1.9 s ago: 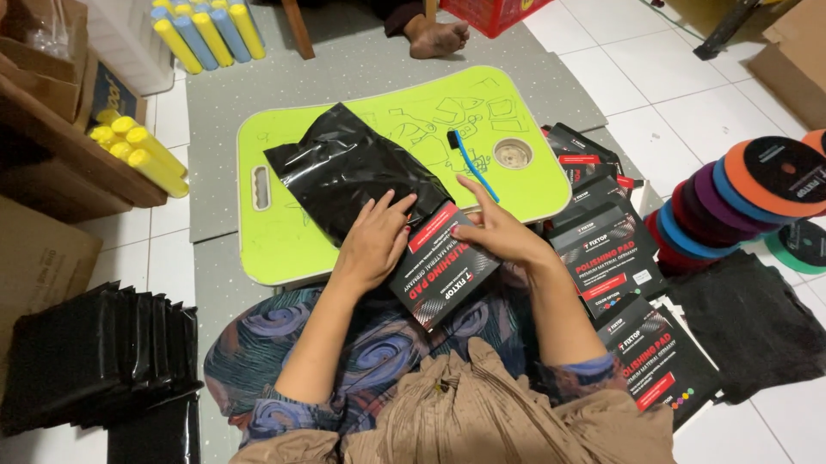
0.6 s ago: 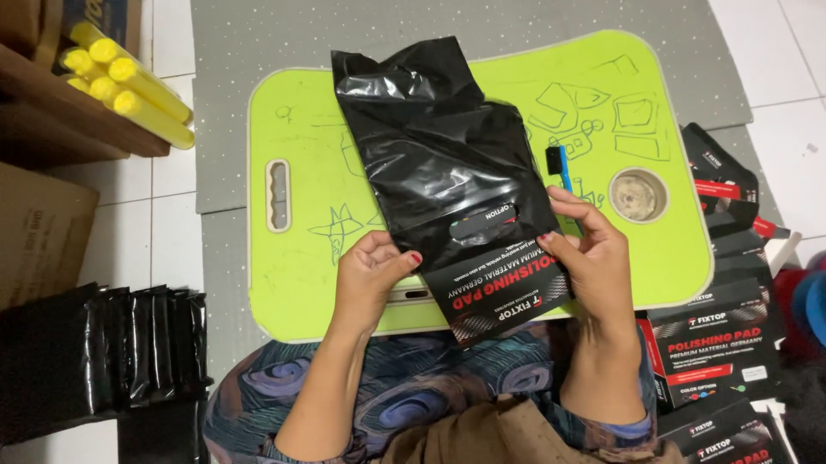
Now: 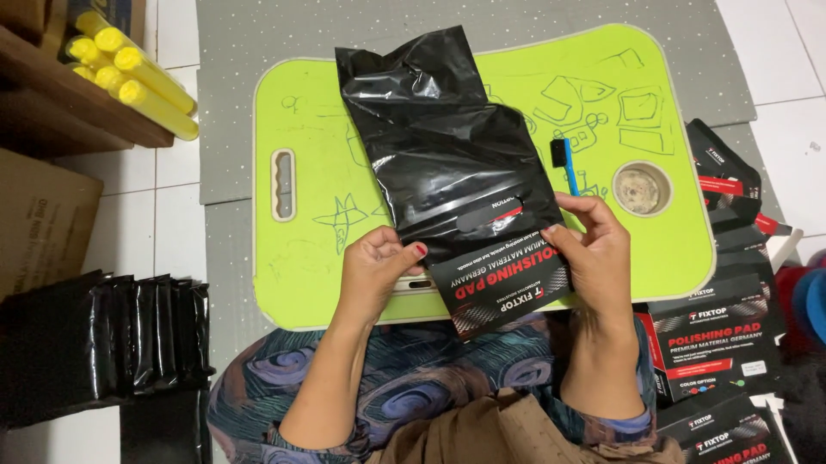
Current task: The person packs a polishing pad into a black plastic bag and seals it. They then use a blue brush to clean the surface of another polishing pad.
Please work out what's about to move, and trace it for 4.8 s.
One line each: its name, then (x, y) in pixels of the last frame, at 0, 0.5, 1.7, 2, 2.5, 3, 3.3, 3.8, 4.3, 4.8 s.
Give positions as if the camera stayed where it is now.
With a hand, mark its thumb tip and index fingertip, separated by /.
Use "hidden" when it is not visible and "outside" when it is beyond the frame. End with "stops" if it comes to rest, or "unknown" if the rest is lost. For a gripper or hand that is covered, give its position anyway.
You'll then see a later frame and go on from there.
black plastic bag: (439, 148) (438, 147) (432, 152) (427, 151) (423, 171) (438, 213) (434, 231) (426, 233) (447, 233) (438, 230)
black and red polishing pad box: (496, 268) (489, 263) (464, 225) (463, 225) hidden hidden hidden hidden hidden hidden
left hand: (421, 249)/(411, 245) (419, 242)/(412, 220) (451, 279)/(415, 208) (428, 265)/(448, 231) (461, 284)/(477, 249) (494, 362)/(523, 334) (506, 392)/(537, 365) (451, 347)/(468, 300) (450, 264)/(446, 218) (437, 276)/(425, 227)
right hand: (543, 231)/(556, 201) (535, 240)/(549, 203) (540, 235)/(541, 198) (540, 240)/(536, 200) (473, 295)/(463, 281) (480, 307)/(488, 303) (461, 316)/(471, 299) (441, 325)/(455, 288) (467, 361)/(489, 300) (457, 265)/(456, 223)

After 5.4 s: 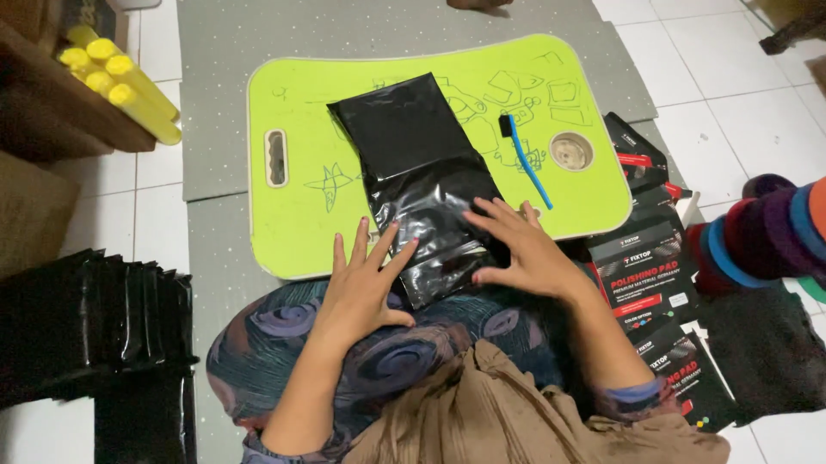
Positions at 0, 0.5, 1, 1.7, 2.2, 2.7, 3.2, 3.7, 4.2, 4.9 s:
black plastic bag: (416, 180) (406, 148) (401, 152) (398, 151) (398, 151) (400, 153) stops
left hand: (411, 329)/(414, 242) (398, 196)/(393, 179) (399, 220)/(397, 211) (397, 223)/(399, 219) (404, 227)/(403, 221) (410, 232)/(406, 225) (409, 232)/(407, 224) (412, 234)/(410, 227) (411, 237)/(410, 228) (416, 242)/(415, 233)
right hand: (470, 284)/(462, 215) (487, 185)/(486, 179) (432, 220)/(427, 181) (436, 229)/(428, 196) (432, 232)/(424, 196) (427, 237)/(416, 198) (423, 233)/(414, 200) (432, 234)/(418, 195) (440, 237)/(423, 196) (439, 241)/(424, 201)

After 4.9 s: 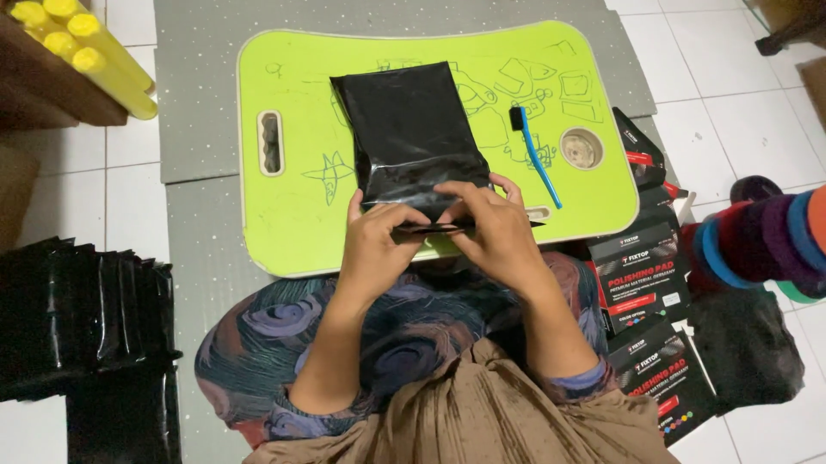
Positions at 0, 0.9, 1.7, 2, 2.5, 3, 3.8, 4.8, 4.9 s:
left hand: (426, 236)/(427, 226) (420, 236)/(420, 221) (420, 231)/(416, 218) (415, 226)/(411, 214) (417, 228)/(412, 214) (404, 222)/(396, 207) (366, 199)/(353, 188) (416, 219)/(419, 211) (415, 217)/(420, 213)
right hand: (450, 234)/(437, 192) (459, 233)/(446, 193) (468, 229)/(457, 187) (472, 222)/(464, 182) (464, 227)/(454, 184) (473, 226)/(472, 178) (553, 206)/(579, 162) (432, 217)/(434, 210) (439, 216)/(439, 210)

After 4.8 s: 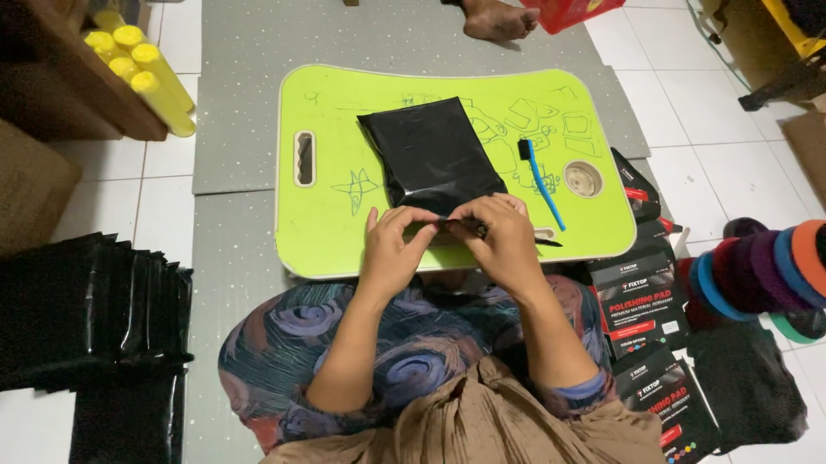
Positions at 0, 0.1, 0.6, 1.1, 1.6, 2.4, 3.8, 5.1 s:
black plastic bag: (431, 162) (433, 164) (438, 165) (438, 166) (439, 168) (440, 168) (445, 171) (448, 158)
left hand: (434, 230)/(437, 222) (433, 228)/(438, 225) (439, 232)/(442, 229) (444, 235)/(444, 230) (442, 236)/(444, 230) (443, 238)/(445, 232) (444, 234)/(444, 231) (401, 206)/(397, 207)
right hand: (450, 228)/(452, 221) (456, 227)/(456, 221) (453, 229)/(454, 222) (452, 227)/(455, 224) (449, 225)/(455, 225) (449, 227)/(455, 227) (449, 242)/(458, 207) (516, 215)/(528, 183)

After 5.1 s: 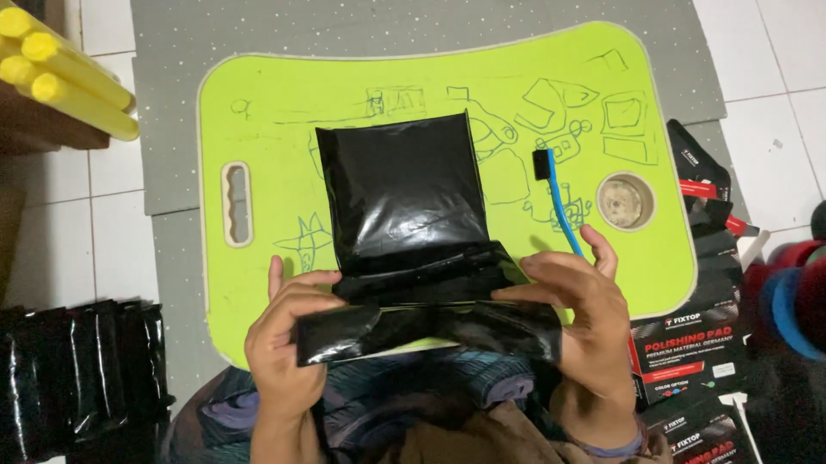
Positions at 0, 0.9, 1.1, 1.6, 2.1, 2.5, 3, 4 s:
black plastic bag: (413, 232) (424, 234) (426, 228) (429, 227) (424, 219) (438, 222) stops
left hand: (346, 312)/(342, 311) (406, 333)/(426, 330) (422, 325)/(417, 330) (425, 322)/(424, 330) (409, 312)/(403, 311) (435, 319)/(437, 324) (450, 324)/(449, 325) (441, 318)/(445, 319)
right hand: (510, 321)/(532, 268) (473, 345)/(464, 289) (489, 342)/(459, 311) (468, 321)/(455, 321) (522, 301)/(504, 283) (471, 310)/(461, 313) (477, 310)/(472, 315) (452, 330)/(457, 309)

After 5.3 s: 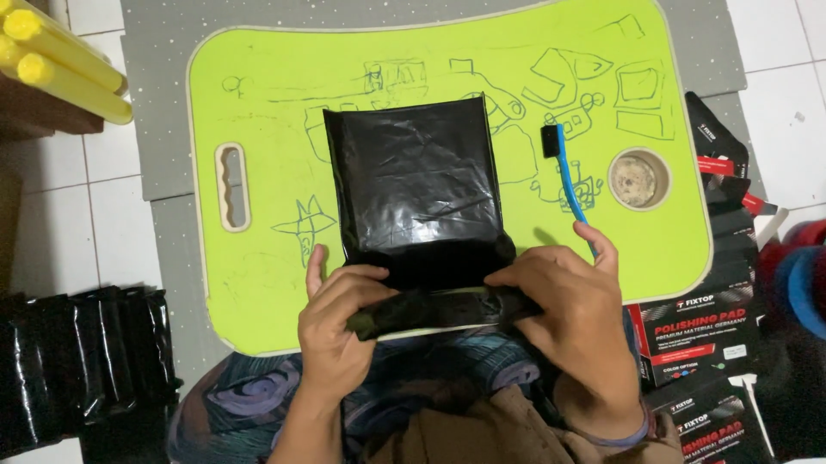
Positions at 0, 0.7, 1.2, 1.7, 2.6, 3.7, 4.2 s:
black plastic bag: (419, 217) (423, 264) (419, 263) (425, 265) (415, 271) (442, 287) (438, 284)
left hand: (381, 305)/(393, 308) (398, 363)/(393, 350) (352, 339)/(378, 302) (350, 312)/(377, 300) (352, 350)/(312, 292) (340, 291)/(320, 236) (378, 313)/(305, 241)
right hand: (527, 310)/(495, 283) (522, 334)/(517, 261) (507, 283)/(474, 266) (520, 282)/(503, 278) (508, 304)/(532, 240) (569, 237)/(571, 221) (506, 294)/(560, 203)

